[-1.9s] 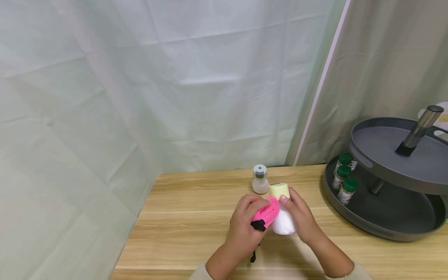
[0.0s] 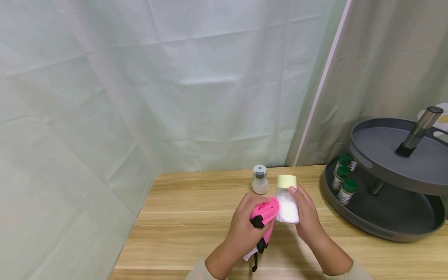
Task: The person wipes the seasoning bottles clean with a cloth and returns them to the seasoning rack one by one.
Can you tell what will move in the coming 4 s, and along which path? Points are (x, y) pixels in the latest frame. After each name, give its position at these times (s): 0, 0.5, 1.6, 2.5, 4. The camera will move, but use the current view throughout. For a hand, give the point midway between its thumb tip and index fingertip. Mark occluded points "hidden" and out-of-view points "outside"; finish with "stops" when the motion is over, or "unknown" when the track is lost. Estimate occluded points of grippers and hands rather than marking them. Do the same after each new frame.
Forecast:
pink cloth with black trim: (264, 218) (264, 218) (270, 223) (257, 211) (259, 215)
seasoning bottle with yellow lid: (287, 200) (286, 202) (290, 197) (278, 214) (280, 213)
left hand: (265, 212) (265, 210) (270, 219) (257, 204) (259, 207)
right hand: (281, 186) (283, 186) (285, 184) (267, 200) (268, 197)

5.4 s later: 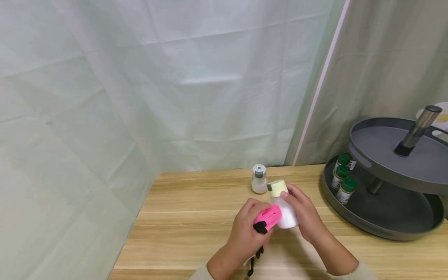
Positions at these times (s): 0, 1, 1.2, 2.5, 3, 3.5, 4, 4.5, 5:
pink cloth with black trim: (267, 219) (273, 225) (276, 229) (271, 224) (273, 230) (267, 221) (271, 228) (270, 228) (262, 219)
seasoning bottle with yellow lid: (283, 205) (289, 194) (292, 191) (290, 192) (291, 189) (289, 195) (291, 190) (288, 191) (286, 195)
left hand: (266, 218) (270, 215) (267, 209) (257, 201) (264, 205) (253, 197) (260, 203) (259, 202) (249, 196)
right hand: (273, 190) (286, 180) (291, 178) (284, 186) (284, 183) (282, 189) (285, 185) (281, 186) (279, 189)

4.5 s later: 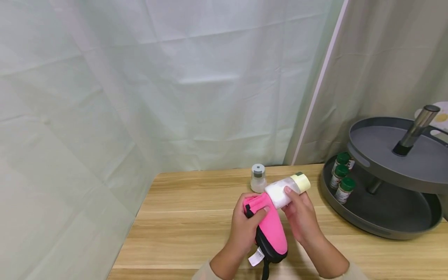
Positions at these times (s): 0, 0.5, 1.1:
pink cloth with black trim: (268, 227) (261, 218) (255, 222)
seasoning bottle with yellow lid: (287, 191) (284, 194) (296, 183)
left hand: (258, 202) (248, 195) (243, 198)
right hand: (280, 186) (277, 189) (289, 176)

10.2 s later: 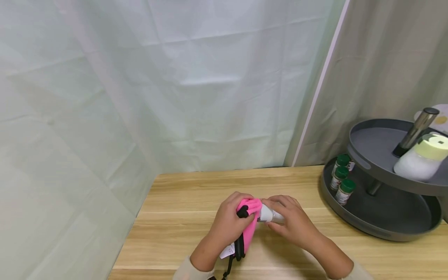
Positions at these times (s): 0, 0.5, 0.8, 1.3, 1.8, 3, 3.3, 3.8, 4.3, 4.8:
pink cloth with black trim: (247, 222) (245, 220) (249, 226) (252, 225) (247, 218) (255, 215) (261, 217) (269, 228) (261, 216) (255, 210)
seasoning bottle with gray lid: (270, 215) (273, 211) (276, 208) (273, 214) (273, 214) (276, 220) (278, 218) (283, 209) (277, 215) (275, 216)
left hand: (248, 208) (246, 209) (251, 214) (253, 214) (247, 206) (255, 209) (260, 213) (269, 225) (260, 210) (256, 205)
right hand: (256, 214) (259, 210) (261, 207) (258, 213) (259, 215) (266, 203) (268, 201) (276, 195) (268, 198) (266, 200)

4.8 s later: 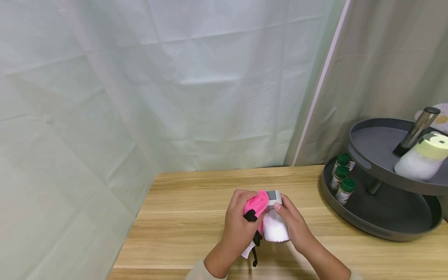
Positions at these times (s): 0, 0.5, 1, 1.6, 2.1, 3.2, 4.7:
pink cloth with black trim: (255, 210) (264, 222) (255, 213) (257, 213) (267, 221) (262, 214) (262, 214)
seasoning bottle with gray lid: (275, 216) (282, 207) (274, 212) (276, 213) (286, 202) (281, 208) (280, 210)
left hand: (257, 205) (263, 219) (255, 208) (257, 207) (266, 218) (263, 210) (263, 210)
right hand: (266, 200) (274, 192) (268, 194) (266, 197) (277, 190) (271, 194) (270, 196)

